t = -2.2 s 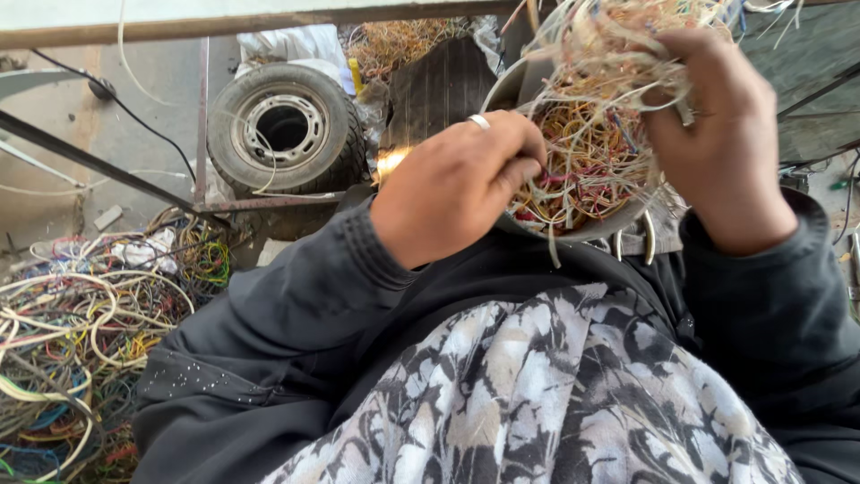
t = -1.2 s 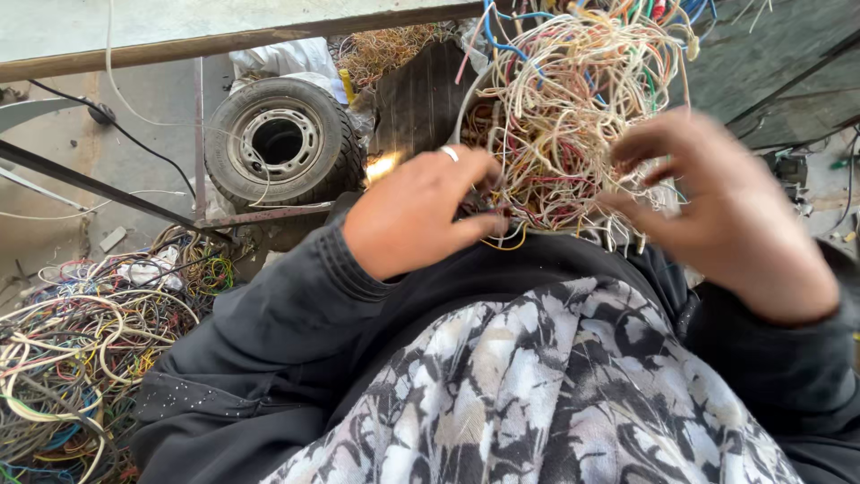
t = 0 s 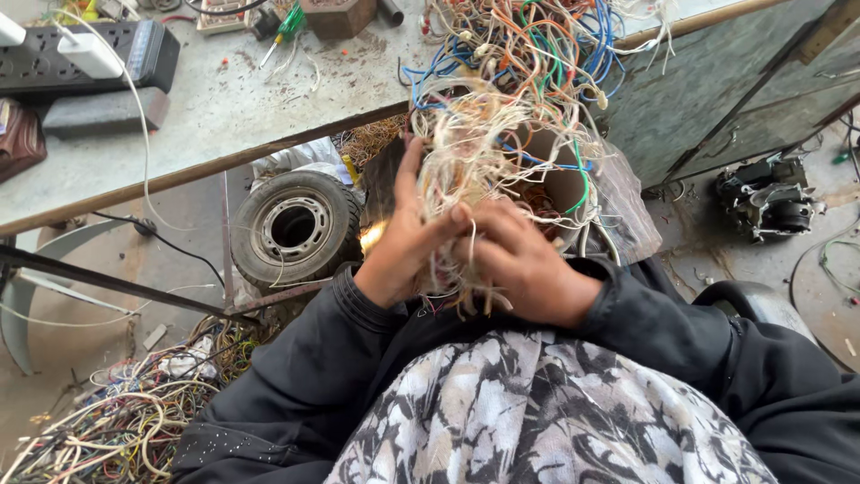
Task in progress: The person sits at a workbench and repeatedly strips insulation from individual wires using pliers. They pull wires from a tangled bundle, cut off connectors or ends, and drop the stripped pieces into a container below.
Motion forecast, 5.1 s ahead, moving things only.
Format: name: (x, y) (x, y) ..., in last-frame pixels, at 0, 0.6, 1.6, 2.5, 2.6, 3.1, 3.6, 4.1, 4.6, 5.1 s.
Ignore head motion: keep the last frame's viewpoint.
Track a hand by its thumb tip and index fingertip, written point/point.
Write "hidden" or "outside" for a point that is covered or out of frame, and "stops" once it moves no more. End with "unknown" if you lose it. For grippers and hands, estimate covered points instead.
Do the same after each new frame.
tangled bundle of mostly white wires: (464, 188) (445, 215) (447, 238) (471, 221) (472, 221) (460, 236) (452, 241) (466, 232) (471, 229) (477, 236)
left hand: (454, 209)/(423, 144) (418, 215)/(431, 153) (410, 198)/(442, 179) (430, 201)/(437, 158) (431, 201)/(435, 158) (421, 196)/(440, 162) (429, 212)/(447, 174) (426, 216)/(438, 174) (487, 280)/(431, 201) (495, 236)/(520, 219)
right hand: (464, 276)/(456, 248) (557, 193)/(543, 151) (576, 218)/(546, 213) (574, 160)/(589, 154) (580, 163)/(588, 150) (531, 234)/(496, 225) (499, 226)/(478, 209) (602, 170)/(597, 148) (534, 236)/(547, 210) (568, 220)/(569, 192)

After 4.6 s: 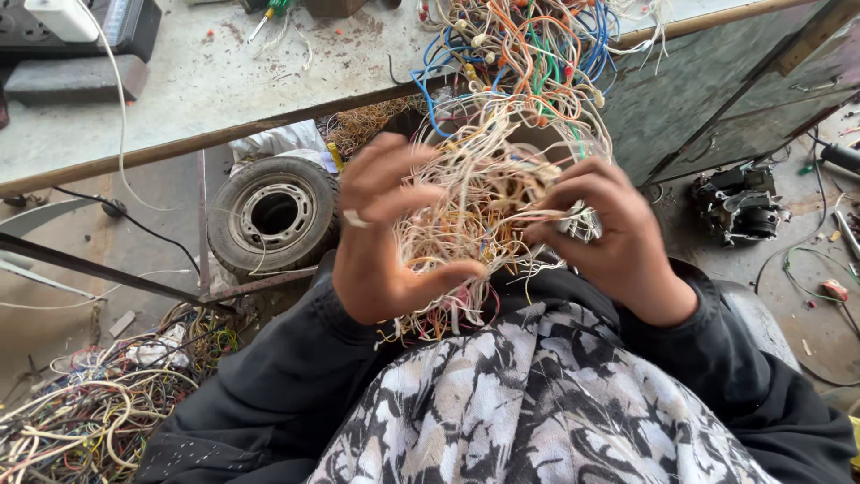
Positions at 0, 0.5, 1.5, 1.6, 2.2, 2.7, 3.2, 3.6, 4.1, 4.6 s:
metal long-nose pliers: hidden hidden hidden hidden hidden hidden (684, 182) (607, 199) (559, 212) (542, 219)
short wire with orange connector: hidden (546, 198) (546, 203) (544, 198) (528, 177) (521, 171) (509, 167) (520, 166) (519, 170) (528, 210)
left hand: (485, 273)/(431, 190) (493, 229)/(519, 211) (533, 213)/(542, 192) (530, 206)/(539, 185) (505, 193)/(506, 184) (509, 185)/(514, 171) (498, 184)/(508, 181) (507, 187)/(514, 183) (507, 187)/(512, 181) (510, 222)/(528, 206)
right hand: (530, 230)/(545, 204) (565, 215)/(567, 187) (552, 215)/(554, 191) (555, 210)/(556, 189) (615, 197)/(619, 170) (585, 250)/(599, 238) (730, 190)/(722, 186) (642, 219)/(625, 201) (597, 232)/(580, 218) (575, 236)/(559, 223)

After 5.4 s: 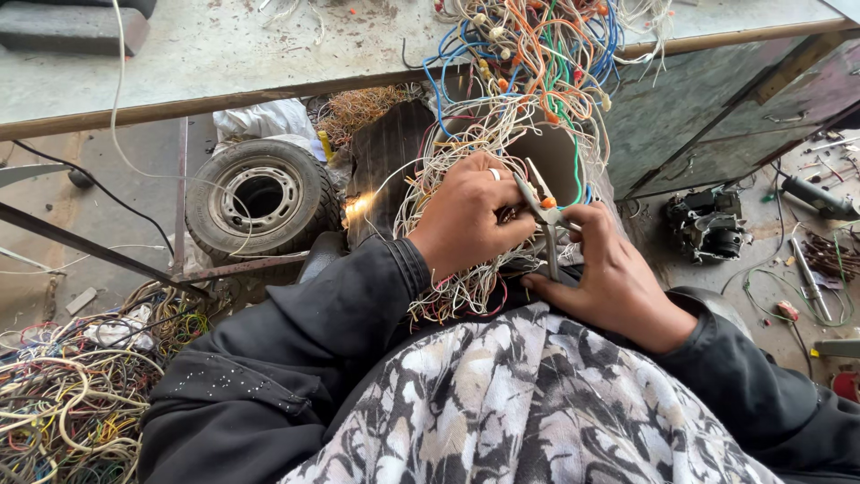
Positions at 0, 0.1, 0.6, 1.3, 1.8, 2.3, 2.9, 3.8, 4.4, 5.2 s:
metal long-nose pliers: (548, 216) (549, 217) (553, 206) (553, 216) (554, 214) (561, 224) (622, 203) (610, 223) (631, 216) (622, 219)
short wire with orange connector: (542, 204) (541, 204) (548, 186) (547, 197) (551, 194) hidden hidden hidden hidden hidden
short wire with cream connector: hidden hidden hidden hidden hidden hidden hidden hidden (510, 194) (529, 182)
left hand: (530, 218)/(538, 208) (530, 220)/(533, 210) (532, 213)/(536, 202) (529, 217)/(526, 216) (533, 218)/(532, 212) (528, 215)/(531, 209) (517, 181)/(515, 156) (526, 183)/(552, 167) (498, 180)/(502, 185) (505, 177)/(520, 173)
right hand: (531, 284)/(567, 211) (534, 280)/(571, 210) (559, 258)/(553, 223) (582, 256)/(543, 223) (561, 251)/(547, 246) (573, 255)/(542, 233) (639, 242)/(600, 216) (631, 257)/(595, 224) (659, 245)/(614, 215) (650, 247)/(609, 215)

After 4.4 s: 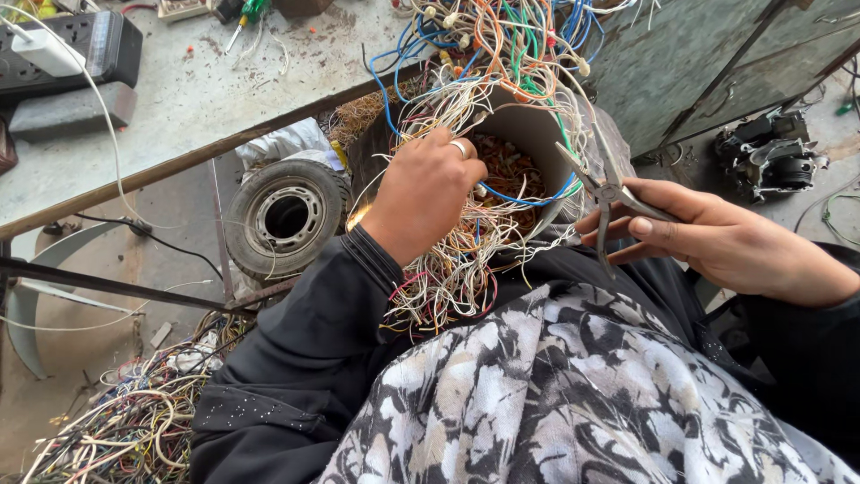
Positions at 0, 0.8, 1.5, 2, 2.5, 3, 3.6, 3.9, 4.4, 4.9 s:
metal long-nose pliers: (607, 192) (599, 197) (595, 201) (590, 210) (615, 244) (571, 193) (550, 179) (523, 165) (498, 166) (513, 170)
short wire with cream connector: (480, 191) (495, 176) (497, 156) (431, 129) (490, 146) (501, 169) (490, 162) (479, 147) (487, 145) (493, 147)
left hand: (464, 179)/(470, 182) (469, 175)/(483, 168) (491, 170)/(490, 145) (437, 133)/(432, 118) (486, 159)/(480, 146) (479, 180)/(493, 147) (484, 183)/(463, 160) (472, 163)/(449, 140) (479, 168)/(459, 146) (486, 173)/(463, 159)
right hand: (639, 221)/(592, 193) (630, 224)/(587, 193) (628, 229)/(583, 197) (630, 237)/(586, 205) (653, 275)/(600, 240) (592, 224)/(566, 195) (563, 220)/(549, 169) (541, 208)/(523, 142) (512, 206)/(498, 153) (516, 209)/(504, 163)

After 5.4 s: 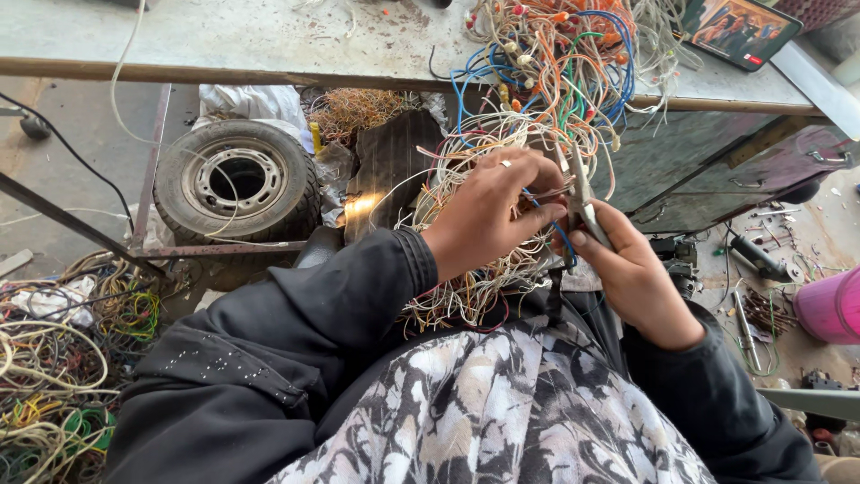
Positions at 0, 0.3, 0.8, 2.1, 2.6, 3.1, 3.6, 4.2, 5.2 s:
metal long-nose pliers: (580, 198) (575, 201) (572, 205) (556, 254) (545, 236) (540, 236) (535, 238) (540, 246) (600, 255)
short wire with cream connector: (564, 192) (559, 193) (560, 192) (538, 166) (538, 212) (535, 220) (538, 221) (552, 238) (528, 157)
left hand: (559, 209)/(549, 188) (546, 204)/(549, 191) (550, 206)/(551, 193) (533, 169)/(539, 154) (527, 224)/(532, 207) (528, 232)/(524, 218) (535, 230)/(529, 215) (543, 246)/(548, 230) (524, 165)/(529, 148)
right hand: (577, 236)/(564, 208) (576, 242)/(555, 207) (573, 245)/(560, 204) (583, 285)/(542, 251) (568, 265)/(529, 234) (558, 267)/(527, 230) (551, 275)/(522, 230) (548, 267)/(530, 294) (616, 287)/(597, 287)

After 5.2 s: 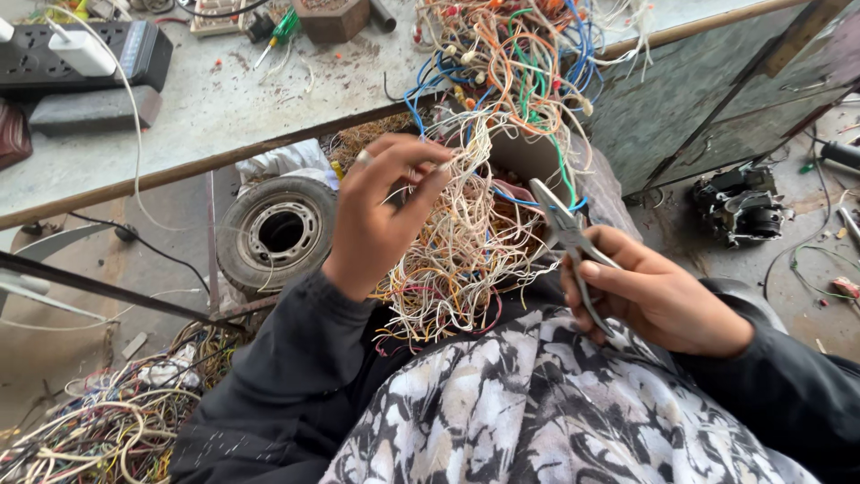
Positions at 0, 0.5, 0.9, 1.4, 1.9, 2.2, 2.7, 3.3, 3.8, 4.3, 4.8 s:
metal long-nose pliers: (568, 234) (562, 249) (562, 239) (559, 234) (564, 236) (566, 234) (565, 235) (526, 261) (519, 267) (508, 285) (523, 254)
looped white wire with cream connector: hidden hidden hidden hidden hidden (498, 156) (485, 196) (476, 219) (390, 199) (493, 300) (494, 183)
left hand: (444, 175)/(442, 158) (513, 190)/(526, 135) (479, 163)/(465, 160) (477, 150)/(477, 146) (483, 138)/(488, 134) (469, 160)/(495, 141) (481, 197)/(487, 183) (462, 227)/(462, 213) (376, 181)/(375, 162) (455, 248)/(449, 236) (466, 276)/(481, 266)
right hand: (591, 263)/(575, 266) (583, 278)/(562, 270) (583, 264)/(559, 259) (581, 263)/(560, 260) (588, 261)/(562, 254) (589, 260)/(567, 256) (588, 262)/(562, 261) (556, 281)/(524, 265) (546, 290)/(519, 273) (540, 319)/(517, 292) (552, 273)/(522, 256)

